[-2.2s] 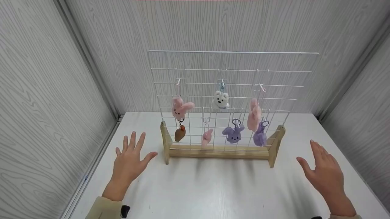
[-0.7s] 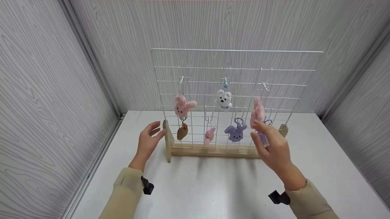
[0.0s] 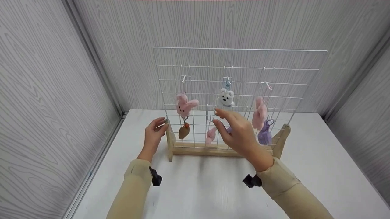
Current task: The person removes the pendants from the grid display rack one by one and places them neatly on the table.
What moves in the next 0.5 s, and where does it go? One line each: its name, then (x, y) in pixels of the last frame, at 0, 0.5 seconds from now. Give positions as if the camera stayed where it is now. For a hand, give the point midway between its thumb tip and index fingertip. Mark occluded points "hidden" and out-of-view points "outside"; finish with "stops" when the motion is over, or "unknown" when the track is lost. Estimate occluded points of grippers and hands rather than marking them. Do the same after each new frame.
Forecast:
right hand: (212, 114) (197, 101)

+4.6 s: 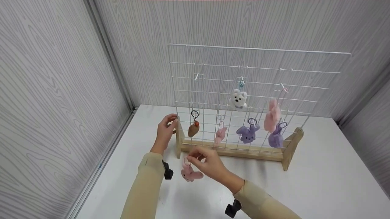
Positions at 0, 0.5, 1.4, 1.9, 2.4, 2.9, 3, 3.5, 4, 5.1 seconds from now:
pink plush bunny pendant: (189, 173) (189, 181) (183, 193) (184, 189) (183, 186) stops
right hand: (185, 154) (184, 165) (181, 173) (183, 165) (183, 161) (187, 160) (188, 160) (189, 160) (190, 158) (207, 159)

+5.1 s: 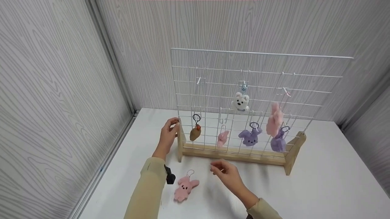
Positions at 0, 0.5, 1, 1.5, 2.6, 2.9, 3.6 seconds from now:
right hand: (208, 163) (220, 155) (232, 140) (242, 127) (250, 96) (249, 88) (242, 82)

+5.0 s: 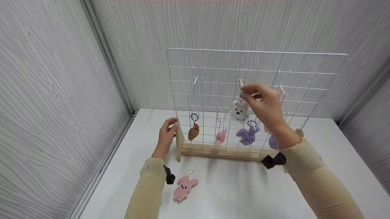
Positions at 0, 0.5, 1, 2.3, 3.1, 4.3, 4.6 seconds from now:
white plush bear pendant: (239, 111) (233, 126) (230, 137) (216, 169) (208, 190) (206, 195) (206, 194)
right hand: (238, 90) (233, 105) (229, 118) (215, 153) (205, 177) (203, 179) (203, 176)

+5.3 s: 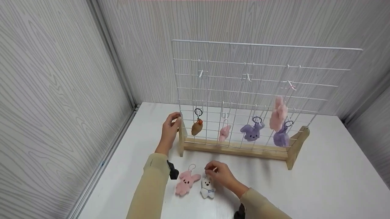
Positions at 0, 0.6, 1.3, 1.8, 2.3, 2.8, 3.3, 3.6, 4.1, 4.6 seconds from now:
right hand: (203, 167) (204, 165) (207, 164) (215, 162) (223, 162) (233, 164) (245, 165) (253, 163) (267, 157) (279, 150)

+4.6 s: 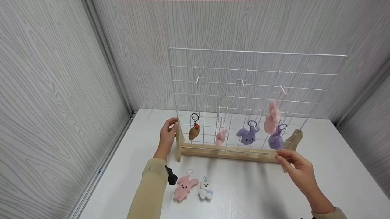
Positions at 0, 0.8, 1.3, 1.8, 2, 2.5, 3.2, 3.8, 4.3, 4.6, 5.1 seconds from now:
pink plush bunny pendant: (272, 118) (272, 118) (272, 118) (272, 118) (272, 118) (272, 118) (272, 118) (273, 122) (276, 124) (275, 128) (267, 145)
right hand: (274, 153) (287, 133) (291, 121) (287, 114) (285, 109) (283, 98) (280, 90) (280, 91) (284, 93) (280, 100) (271, 119)

